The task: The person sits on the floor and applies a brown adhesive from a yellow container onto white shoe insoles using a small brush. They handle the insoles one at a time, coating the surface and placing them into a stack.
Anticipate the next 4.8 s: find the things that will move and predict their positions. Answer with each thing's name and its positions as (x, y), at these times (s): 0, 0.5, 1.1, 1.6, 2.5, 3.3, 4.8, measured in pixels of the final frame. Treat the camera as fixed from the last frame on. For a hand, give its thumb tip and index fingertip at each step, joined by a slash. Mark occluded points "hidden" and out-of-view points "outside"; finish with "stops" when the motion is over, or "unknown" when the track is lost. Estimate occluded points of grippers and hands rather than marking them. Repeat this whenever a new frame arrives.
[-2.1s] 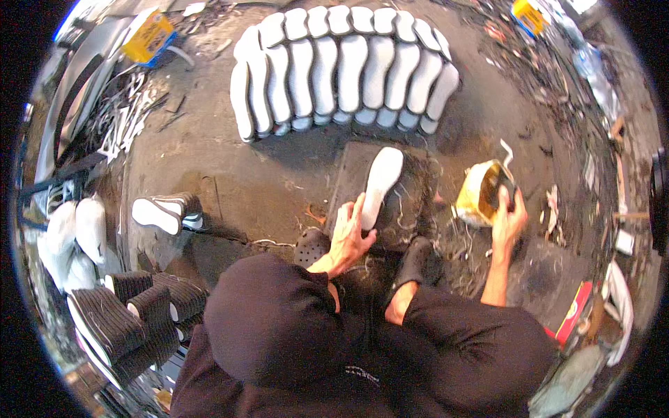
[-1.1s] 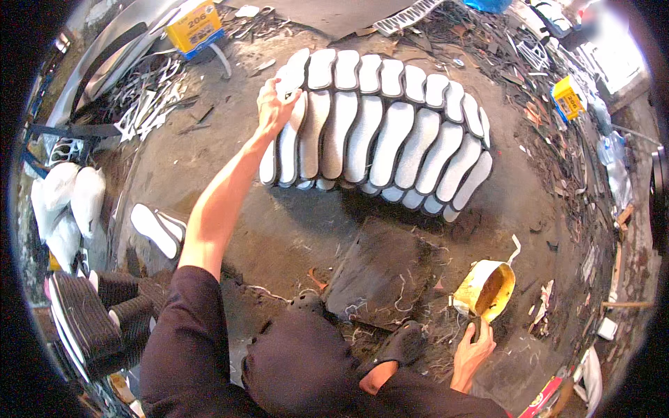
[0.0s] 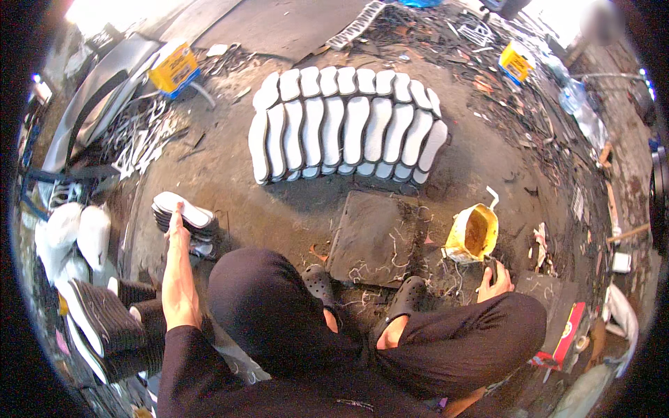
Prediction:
small glue brush: (490, 266) (491, 252) (490, 237) (491, 229) (394, 209) (396, 204) (386, 240)
stack of white insoles: (183, 211) (205, 209) (263, 227) stops
white insole with black rim: hidden (179, 241) (179, 241) (189, 241) (371, 234) stops
left hand: (181, 201)/(171, 227) (194, 202)/(189, 208) (241, 230)/(236, 213) (187, 245)/(175, 247) (359, 283)/(363, 254) (365, 278)/(370, 249) (342, 263)/(335, 242)
right hand: (489, 270)/(496, 261) (490, 254)/(500, 247) (489, 239)/(498, 232) (493, 224)/(494, 222) (391, 213)/(396, 208) (402, 209)/(395, 199) (393, 243)/(390, 235)

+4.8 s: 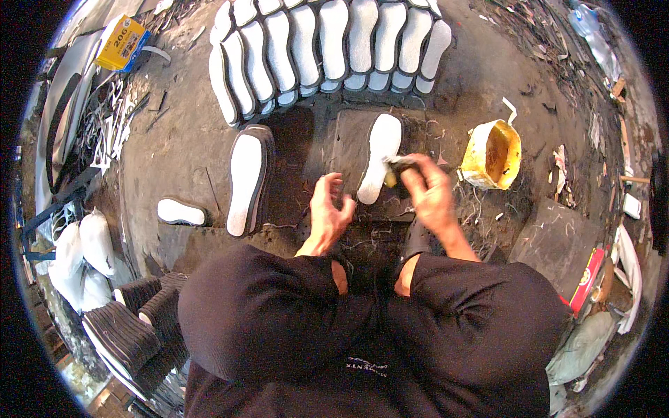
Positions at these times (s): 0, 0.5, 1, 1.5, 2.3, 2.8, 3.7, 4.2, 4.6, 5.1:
small glue brush: (397, 167) (497, 197) (500, 187) (510, 171) (497, 192) (400, 142) (406, 134) (402, 117) (398, 128) (440, 152)
white insole with black rim: (379, 158) (390, 125) (439, 39) (442, 44) stops
white insole with black rim: (182, 212) (182, 212) (182, 212) (182, 211) (331, 118) (380, 169) (386, 159) stops
left hand: (349, 197)/(337, 174) (384, 182)/(354, 142) (436, 83)/(418, 45) (187, 197)/(170, 218) (337, 175)/(319, 146) (376, 222)/(377, 188) (376, 215)/(375, 181) (375, 211)/(371, 183) (369, 211)/(364, 186) (368, 201)/(355, 169)
right hand: (406, 172)/(402, 162) (497, 203)/(500, 192) (499, 190)/(503, 179) (509, 176)/(516, 167) (508, 188)/(505, 184) (399, 144)/(404, 133) (414, 146)/(404, 135) (403, 126)/(396, 118) (403, 135)/(391, 129) (442, 162)/(440, 150)

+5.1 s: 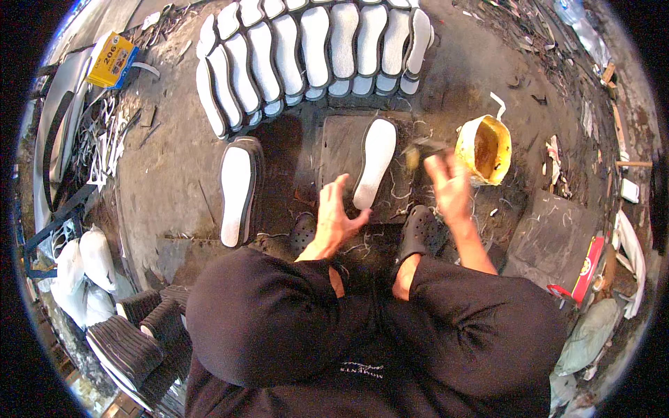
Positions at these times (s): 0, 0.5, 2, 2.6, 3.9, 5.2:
small glue brush: (423, 152) (486, 190) (475, 177) (474, 181) (389, 142) (356, 217)
white insole with black rim: (374, 163) (372, 113) (369, 17) (398, 36) stops
left hand: (355, 206)/(340, 175) (379, 150)/(353, 113) (345, 18)/(364, 27) (365, 68)/(382, 78) (370, 209)/(360, 173) (341, 215)/(344, 189)
right hand: (426, 161)/(423, 149) (484, 195)/(487, 182) (474, 183)/(477, 169) (473, 184)/(476, 171) (388, 141)/(394, 136) (371, 214)/(360, 205)

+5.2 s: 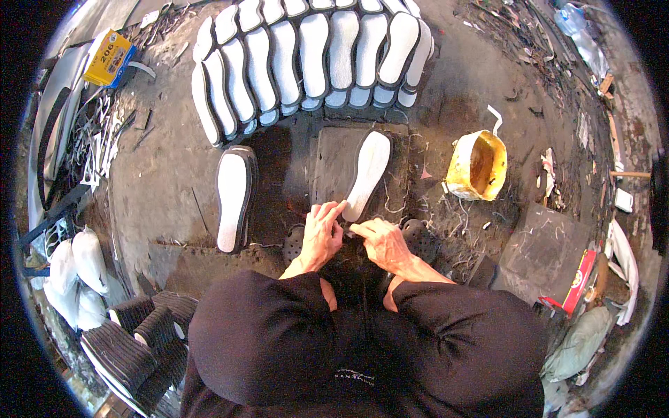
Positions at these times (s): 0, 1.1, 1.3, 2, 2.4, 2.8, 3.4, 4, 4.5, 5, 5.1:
small glue brush: (352, 229) (364, 197) (483, 156) (472, 192) (488, 155) (461, 203) (373, 137) (378, 146) (367, 194) (363, 135) (364, 154)
white insole with black rim: (367, 175) (368, 174) (368, 173) (366, 41) (374, 43) stops
white insole with black rim: hidden hidden hidden hidden (239, 182) (272, 164) (361, 180) stops
left hand: (337, 226)/(342, 201) (323, 210)/(315, 188) (361, 221)/(346, 181) (379, 85)/(346, 53) (254, 208)/(222, 188) (289, 204)/(264, 183) (355, 235)/(350, 202) (359, 229)/(355, 196) (349, 230)/(344, 203) stops
right hand: (368, 227)/(356, 217) (372, 201)/(366, 192) (477, 160)/(476, 147) (474, 195)/(479, 184) (489, 155)/(496, 148) (471, 195)/(470, 192) (374, 142)/(369, 137) (392, 160)/(377, 149) (375, 201)/(366, 190) (367, 144)/(357, 140) (370, 159)/(360, 154)

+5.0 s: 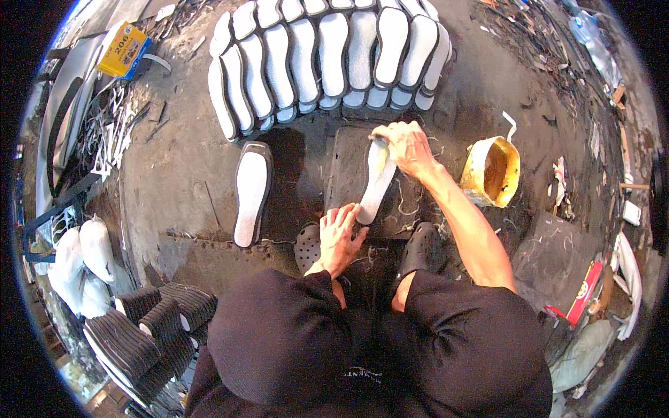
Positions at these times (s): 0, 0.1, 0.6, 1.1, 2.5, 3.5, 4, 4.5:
small glue brush: (379, 137) (380, 156) (451, 167) (488, 205) (387, 169) (399, 147) (400, 132) (377, 166)
white insole with black rim: (377, 180) (380, 179) (379, 176) (365, 59) (366, 41) stops
white insole with black rim: hidden hidden hidden hidden (378, 187) (382, 176) stops
left hand: (366, 229)/(359, 204) (361, 228)/(357, 203) (371, 219)/(356, 185) (371, 113)/(338, 78) (373, 230)/(366, 197) (369, 228)/(368, 194) (367, 226)/(359, 198) (358, 225)/(355, 201)
right hand: (383, 146)/(374, 141) (385, 161)/(375, 155) (456, 176)/(457, 162) (490, 213)/(493, 199) (389, 163)/(394, 160) (406, 156)/(395, 145) (396, 142)/(397, 132) (389, 172)/(376, 166)

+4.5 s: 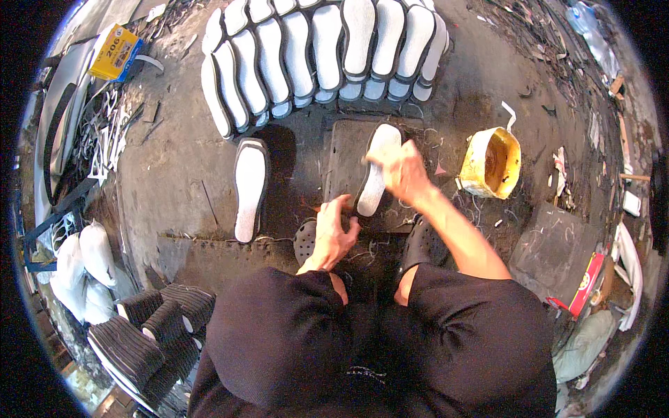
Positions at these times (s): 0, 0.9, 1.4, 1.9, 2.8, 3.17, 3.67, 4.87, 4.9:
small glue brush: (372, 159) (485, 195) (506, 153) (498, 195) (361, 146) (392, 148) (373, 201) (495, 160) (506, 165)
white insole with black rim: (378, 169) (332, 68) (325, 41) stops
white insole with black rim: hidden hidden hidden (292, 162) (372, 179) (374, 169) stops
left hand: (355, 219)/(352, 195) (346, 124)/(308, 91) (284, 175)/(254, 153) (309, 203)/(285, 182) (366, 230)/(362, 199) (370, 225)/(364, 193) (358, 221)/(355, 195) (374, 221)/(357, 182) (375, 219)/(358, 181)
right hand: (385, 165)/(372, 158) (493, 202)/(496, 187) (508, 154)/(513, 148) (504, 194)/(503, 190) (380, 148)/(363, 145) (403, 160)/(389, 147) (389, 212)/(378, 200) (493, 162)/(497, 149) (500, 169)/(503, 154)

